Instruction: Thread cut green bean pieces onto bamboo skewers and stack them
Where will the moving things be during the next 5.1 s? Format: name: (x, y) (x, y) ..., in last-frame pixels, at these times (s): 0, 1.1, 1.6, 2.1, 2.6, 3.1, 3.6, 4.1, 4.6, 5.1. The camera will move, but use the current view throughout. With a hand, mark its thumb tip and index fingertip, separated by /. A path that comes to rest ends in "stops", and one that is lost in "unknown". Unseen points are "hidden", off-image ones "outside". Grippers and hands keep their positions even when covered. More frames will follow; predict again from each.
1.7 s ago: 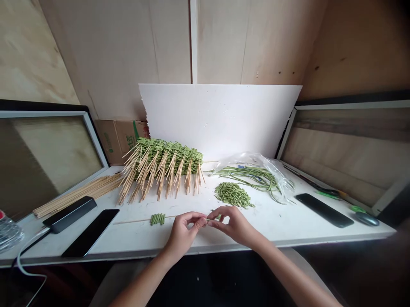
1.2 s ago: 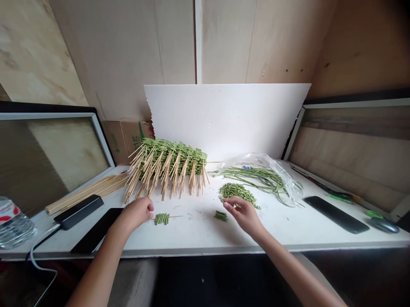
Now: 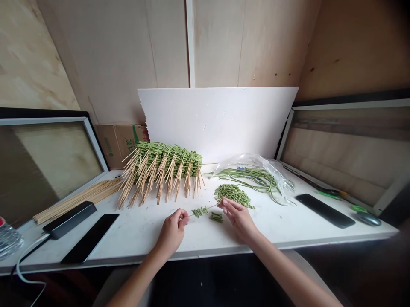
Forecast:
cut green bean piece: (219, 203) (220, 204) (219, 204) (218, 205) (216, 206) (213, 213) hidden hidden hidden hidden
right hand: (225, 201)/(222, 199) (226, 202)/(222, 202) (225, 204)/(222, 203) (223, 205)/(221, 204) (221, 205)/(220, 205) (214, 212)/(213, 212) (218, 208)/(217, 204) (226, 200)/(224, 199) (225, 202)/(223, 202) (222, 205)/(220, 205)

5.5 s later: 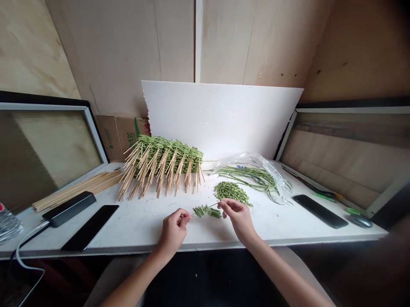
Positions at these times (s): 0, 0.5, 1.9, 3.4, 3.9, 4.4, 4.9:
right hand: (221, 203)/(220, 203) (222, 202)/(220, 198) (226, 199)/(222, 199) (224, 199)/(221, 202) (223, 202)/(220, 204) (213, 210)/(212, 212) (223, 203)/(223, 198)

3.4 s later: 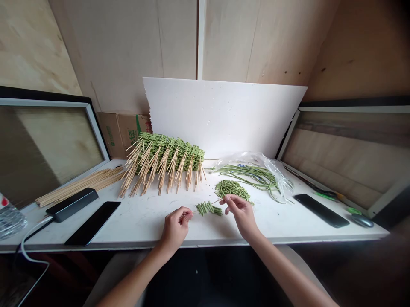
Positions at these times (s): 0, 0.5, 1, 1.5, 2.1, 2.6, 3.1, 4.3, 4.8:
right hand: (226, 197)/(222, 200) (225, 200)/(222, 202) (214, 208)/(214, 210) (224, 201)/(225, 196) (228, 197)/(224, 196) (229, 196)/(225, 196) (228, 197)/(224, 197) (220, 203)/(219, 200) (233, 191)/(232, 187)

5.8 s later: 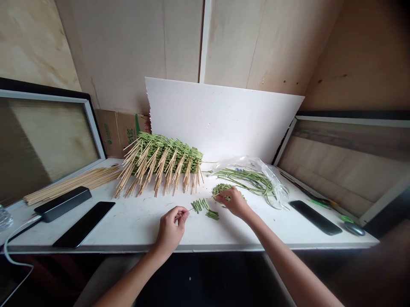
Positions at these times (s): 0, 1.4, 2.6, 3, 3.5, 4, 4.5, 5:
bamboo skewer with green bean pieces: (200, 205) (203, 209) stops
cut green bean piece: (215, 197) (225, 204) (220, 205) stops
right hand: (218, 196)/(216, 197) (231, 200)/(226, 200) (227, 204)/(225, 204) stops

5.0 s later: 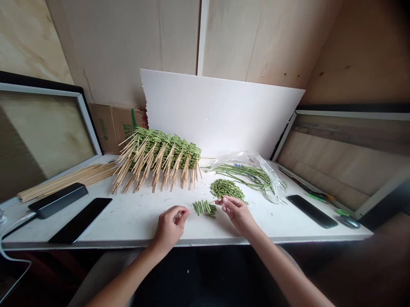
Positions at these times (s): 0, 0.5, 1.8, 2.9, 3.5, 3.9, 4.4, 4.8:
cut green bean piece: (218, 201) (222, 200) (213, 209) hidden hidden hidden hidden hidden
cut green bean piece: hidden hidden hidden (212, 206) (219, 195) (221, 196) (220, 197) (218, 197)
right hand: (224, 199)/(222, 198) (224, 197)/(222, 200) (214, 206)/(213, 209) (215, 206)/(211, 206) (222, 195)/(218, 197) (229, 193)/(224, 196) (227, 193)/(222, 197) (227, 193)/(221, 198)

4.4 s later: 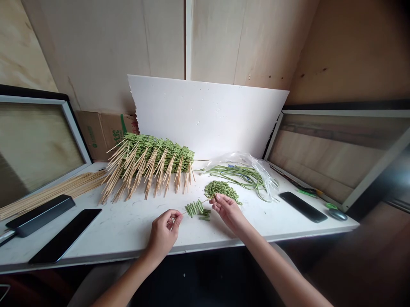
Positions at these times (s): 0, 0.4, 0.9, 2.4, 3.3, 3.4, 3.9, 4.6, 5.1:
right hand: (218, 195)/(214, 199) (218, 195)/(213, 200) (217, 196)/(213, 200) (214, 199)/(211, 201) (214, 199)/(210, 200) (212, 200)/(208, 201) (207, 202)/(203, 201) (208, 207)/(206, 208) (216, 195)/(213, 200)

